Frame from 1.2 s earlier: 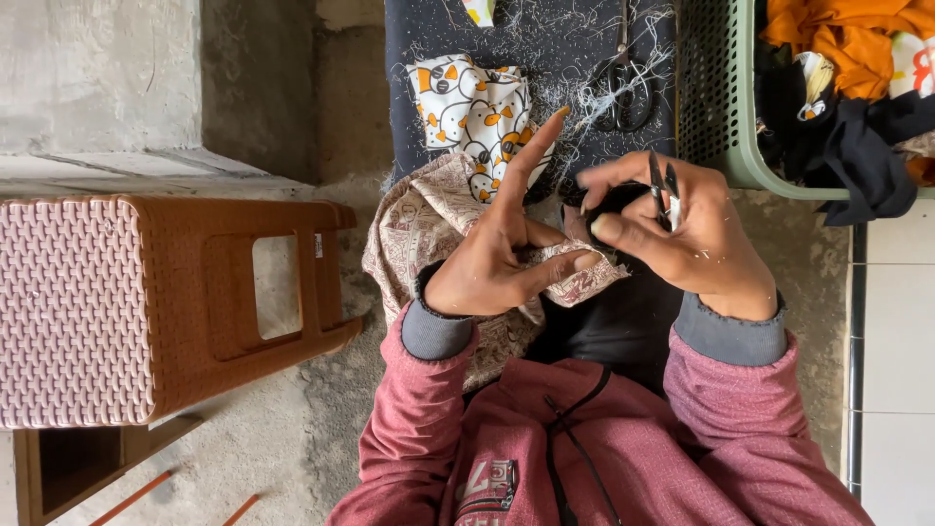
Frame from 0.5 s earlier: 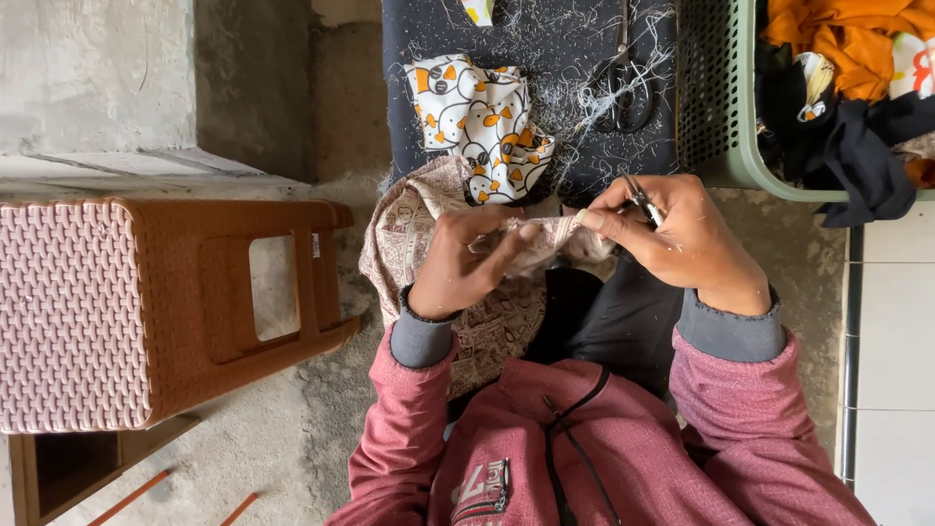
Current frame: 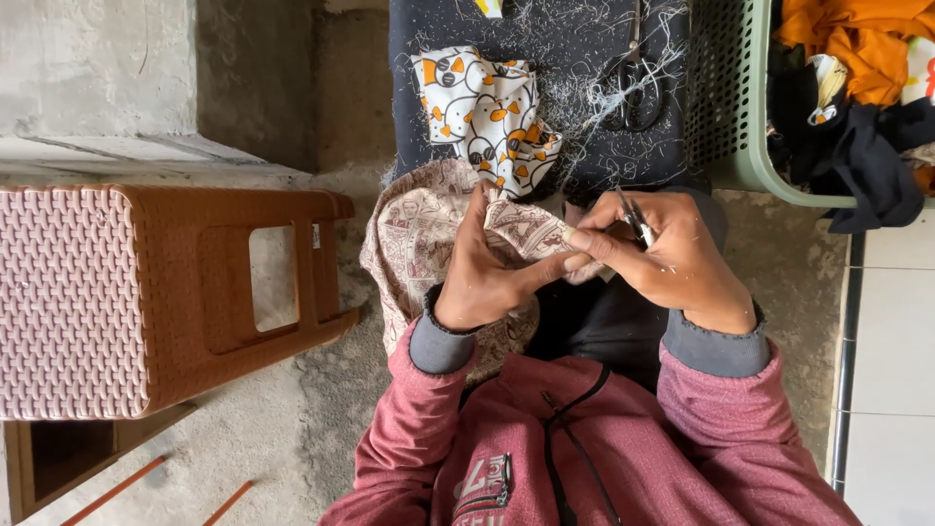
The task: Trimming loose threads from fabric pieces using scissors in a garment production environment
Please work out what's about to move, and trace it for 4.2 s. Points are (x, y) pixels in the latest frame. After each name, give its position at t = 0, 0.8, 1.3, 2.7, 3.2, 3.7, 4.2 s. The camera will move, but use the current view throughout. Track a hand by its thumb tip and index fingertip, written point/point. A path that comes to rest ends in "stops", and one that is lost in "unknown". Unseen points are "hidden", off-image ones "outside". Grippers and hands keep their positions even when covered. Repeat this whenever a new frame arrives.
beige fabric with maroon print: (431, 234) (439, 239) (426, 230) (480, 202) (492, 87) outside outside
small metal thread snips: (637, 221) (693, 189) (721, 173) (700, 96) outside outside outside
left hand: (582, 272)/(532, 182) (572, 281)/(516, 185) (531, 243)/(492, 244) (536, 220)/(482, 170) (543, 102)/(493, 37) outside outside
right hand: (566, 237)/(573, 242) (615, 189)/(619, 207) (652, 176)/(652, 193) (636, 101)/(635, 122) outside outside outside

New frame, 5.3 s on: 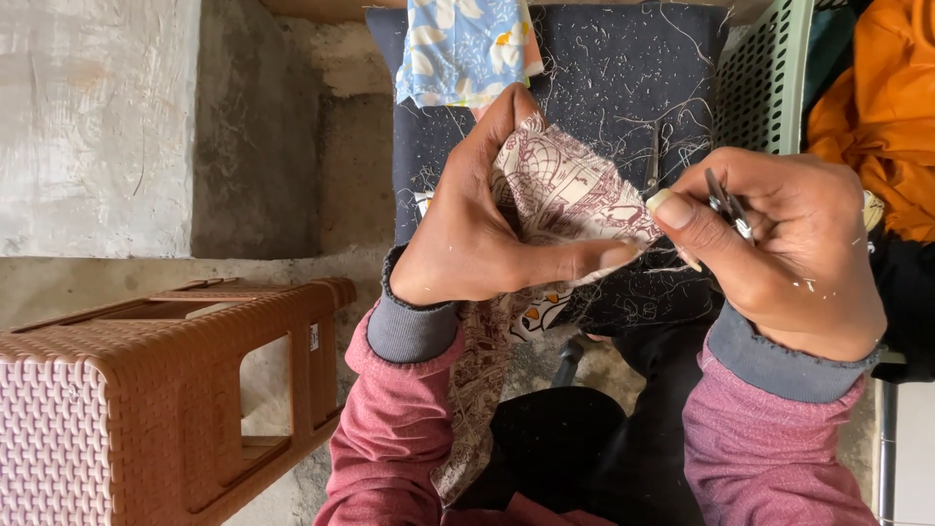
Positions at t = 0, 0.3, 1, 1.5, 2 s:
beige fabric with maroon print: (548, 205) (554, 207) (568, 213) (578, 227) (570, 220)
small metal thread snips: (730, 209) (738, 207) (843, 174) (866, 163) (841, 190)
left hand: (608, 246)/(559, 119) (621, 256)/(556, 90) (624, 268)/(574, 103) (636, 277)/(590, 163) (626, 260)/(571, 212)
right hand: (657, 201)/(665, 228) (661, 200)/(668, 229) (732, 170)/(721, 188) (824, 130)/(799, 169) (878, 96)/(840, 146)

